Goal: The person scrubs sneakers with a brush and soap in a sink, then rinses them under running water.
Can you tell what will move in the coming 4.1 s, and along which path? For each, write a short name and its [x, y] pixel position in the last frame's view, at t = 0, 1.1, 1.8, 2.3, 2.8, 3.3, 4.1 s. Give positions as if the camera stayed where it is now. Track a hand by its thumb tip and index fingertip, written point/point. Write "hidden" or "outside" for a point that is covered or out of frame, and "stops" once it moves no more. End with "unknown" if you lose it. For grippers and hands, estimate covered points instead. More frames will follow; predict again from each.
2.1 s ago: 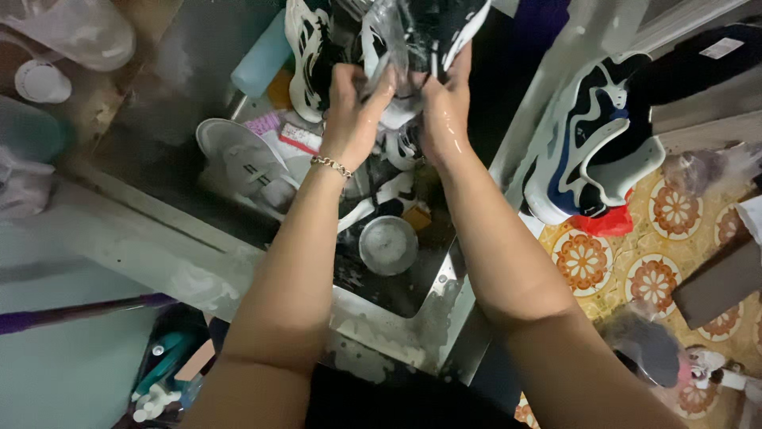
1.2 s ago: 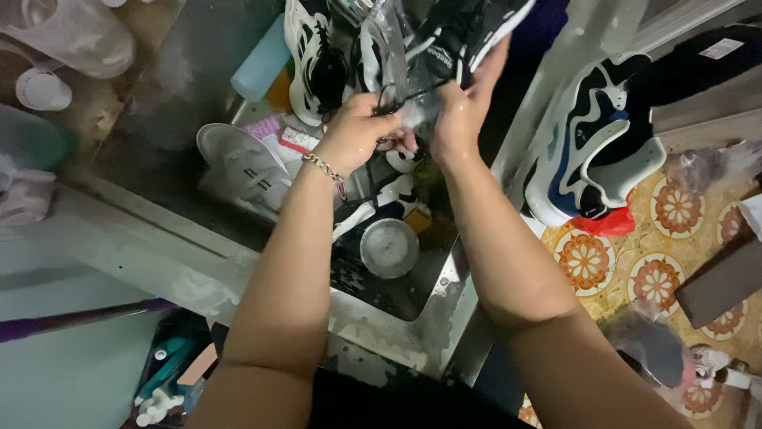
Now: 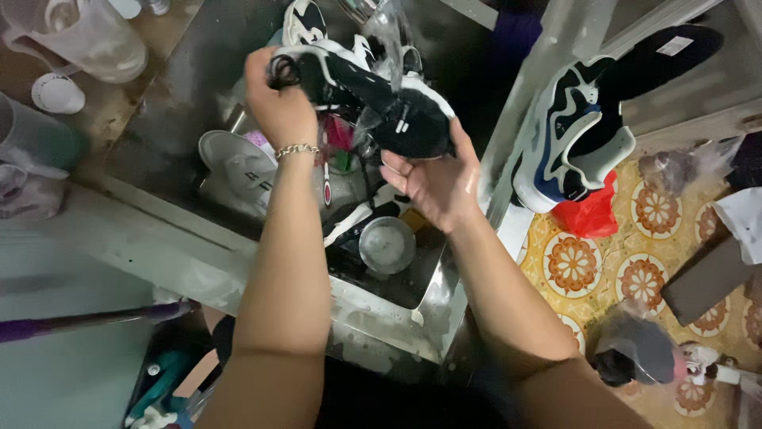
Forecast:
black sneaker with white sole: [369, 101] [406, 137] [425, 168] [425, 169] [426, 167] [424, 161] [424, 150]
left hand: [285, 89]/[285, 54] [337, 86]/[332, 59] [383, 124]/[393, 77] [391, 101]/[384, 76] [364, 115]/[377, 65] [393, 103]/[392, 71] [381, 96]/[385, 62]
right hand: [454, 123]/[403, 125] [470, 154]/[425, 150] [482, 183]/[411, 172] [479, 181]/[398, 175] [484, 184]/[410, 170] [484, 182]/[404, 171] [451, 207]/[432, 185]

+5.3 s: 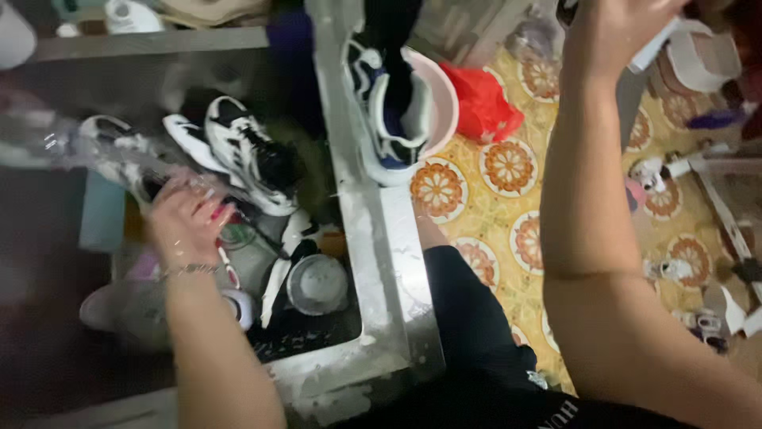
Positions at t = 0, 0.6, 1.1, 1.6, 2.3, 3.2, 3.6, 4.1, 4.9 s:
black sneaker with white sole: [568, 12] [474, 189] [414, 97] hidden hidden hidden hidden hidden hidden
white and black laced sneaker: [250, 153] [250, 153] [250, 153] [250, 153] [250, 153] [250, 153] [250, 153] [250, 153] [232, 160]
left hand: [181, 195]/[188, 180] [189, 205]/[194, 187] [206, 214]/[211, 201] [221, 185]/[208, 168] [196, 200]/[186, 179] [238, 176]/[208, 191] [155, 196]/[178, 210] [137, 206]/[151, 208] [141, 204]/[147, 209]
right hand: [574, 10]/outside [483, 174]/[480, 181] [412, 114]/[432, 114] [452, 181]/[456, 172] [307, 288]/[302, 284] [141, 161]/[171, 197] [149, 219]/[171, 232] [215, 190]/[220, 166] [251, 196]/[261, 188]

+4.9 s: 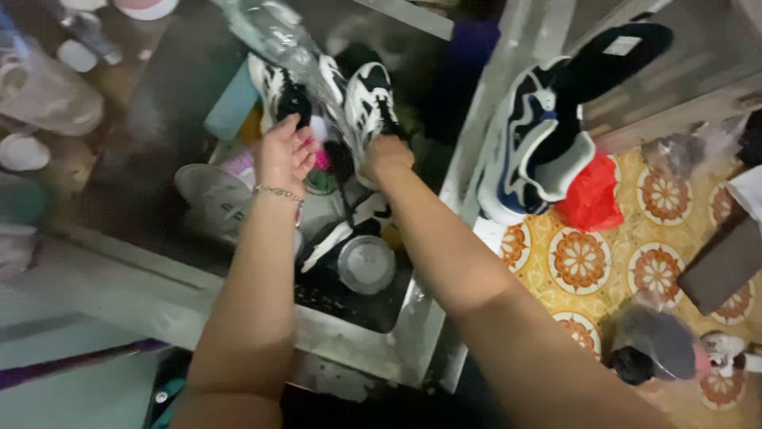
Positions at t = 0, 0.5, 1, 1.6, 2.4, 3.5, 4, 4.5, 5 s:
white, black and blue sneaker: [335, 86] [335, 86] [350, 93] [347, 115] [273, 171] [281, 162] [298, 152] [340, 117] [335, 107]
white and black laced sneaker: [373, 117] [271, 104] [227, 129] stops
left hand: [297, 113]/[297, 120] [220, 107]/[206, 100] [238, 105]/[228, 98] [230, 96]/[234, 97] [203, 100]/[224, 88] [170, 102]/[191, 94] [200, 97]/[234, 85] [284, 101]/[316, 98] [298, 100]/[308, 107]
right hand: [371, 155]/[380, 152] [256, 161]/[271, 157] [343, 107]/[345, 119] [335, 124]/[364, 115] [285, 244]/[306, 228] [312, 190]/[297, 199] [328, 155]/[301, 169] [361, 119]/[326, 125] [364, 134]/[374, 122]

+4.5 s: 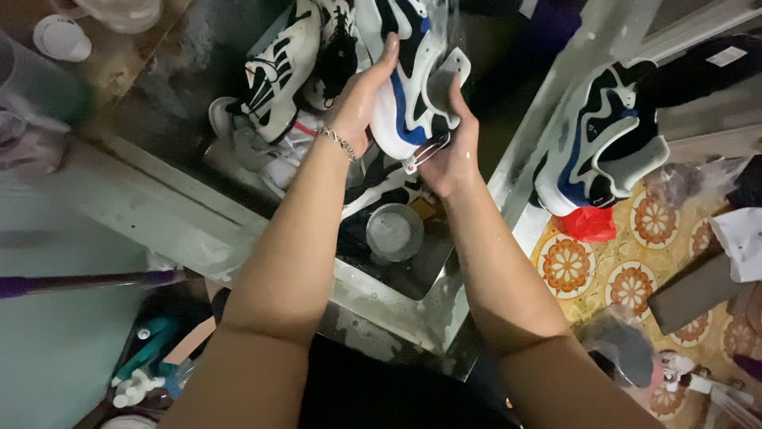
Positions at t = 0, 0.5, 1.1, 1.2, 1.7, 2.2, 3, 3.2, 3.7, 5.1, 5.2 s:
white, black and blue sneaker: [411, 74] [404, 61] [405, 62] [396, 61] [402, 52] [391, 93] [404, 102] [419, 110] [357, 154] [233, 128] [241, 120]
white and black laced sneaker: [280, 72] [280, 72] [280, 72] [280, 72] [305, 47] [304, 25] [286, 75] stops
left hand: [390, 37]/[396, 47] [399, 41]/[384, 56] [391, 59]/[398, 72] [348, 40]/[353, 49] [287, 22]/[297, 31] [297, 20]/[287, 3] unknown
right hand: [452, 76]/[405, 77] [432, 96]/[444, 86] [438, 59]/[424, 70] [412, 30]/[424, 74] [403, 27]/[430, 59] [407, 81]/[403, 81] [412, 85]/[416, 98] [417, 84]/[422, 101] [363, 137]/[374, 154] [356, 120]/[364, 117] [345, 104]/[358, 99]

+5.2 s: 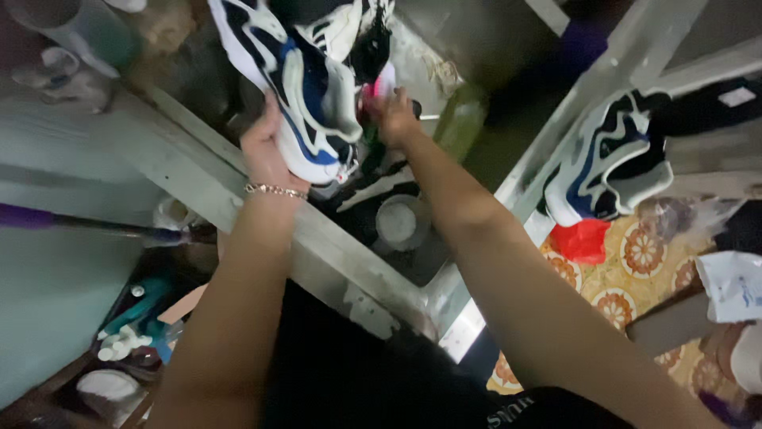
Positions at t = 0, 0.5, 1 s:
white, black and blue sneaker: [295, 89] [321, 88] [336, 107]
pink scrub brush: [379, 88] [417, 79] [461, 147]
left hand: [275, 95]/[287, 74] [311, 96]/[311, 79] [306, 103]/[332, 91]
right hand: [377, 92]/[387, 89] [408, 79]/[424, 86] [472, 141]/[475, 127]

